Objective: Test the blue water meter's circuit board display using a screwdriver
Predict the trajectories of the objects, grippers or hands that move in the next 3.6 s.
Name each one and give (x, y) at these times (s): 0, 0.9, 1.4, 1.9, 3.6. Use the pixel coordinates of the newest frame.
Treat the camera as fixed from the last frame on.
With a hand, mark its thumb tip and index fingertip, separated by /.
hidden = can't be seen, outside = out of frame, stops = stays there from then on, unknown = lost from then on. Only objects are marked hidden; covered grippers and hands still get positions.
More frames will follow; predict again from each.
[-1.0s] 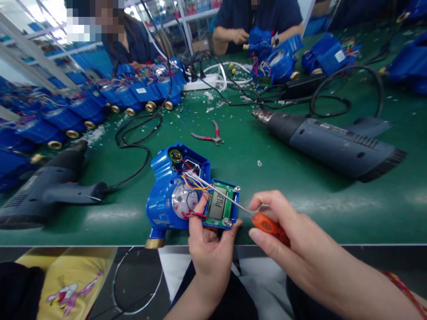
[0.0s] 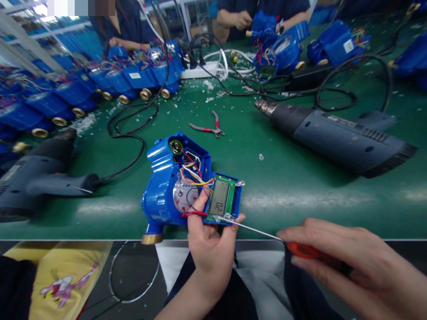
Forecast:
orange-handled screwdriver: (287, 243) (267, 233) (267, 233) (222, 229) (295, 185)
right hand: (297, 255)/(281, 246) (278, 245)/(264, 237) (278, 240)/(265, 235) (243, 224)/(230, 225) (290, 198)/(279, 190)

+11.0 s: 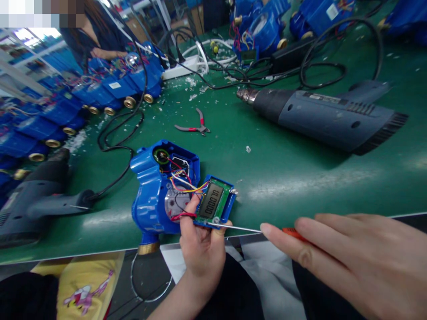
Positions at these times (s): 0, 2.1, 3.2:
orange-handled screwdriver: (277, 232) (260, 231) (256, 228)
right hand: (330, 257)/(270, 231) (309, 241)/(260, 233) (291, 238)/(259, 235)

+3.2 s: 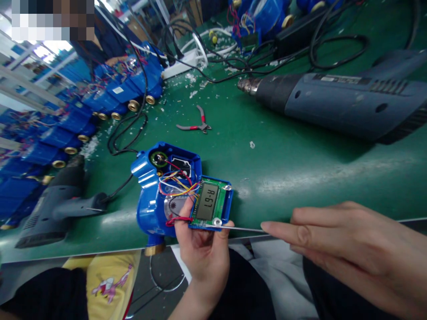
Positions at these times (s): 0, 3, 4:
orange-handled screwdriver: (262, 231) (287, 215) (185, 254)
green LCD circuit board in blue holder: (211, 203) (213, 206) (212, 181)
left hand: (229, 216)/(191, 198) (233, 220)/(191, 201) (224, 221)/(206, 214)
right hand: (301, 243)/(264, 239) (287, 236)/(280, 226) (198, 234)/(211, 236)

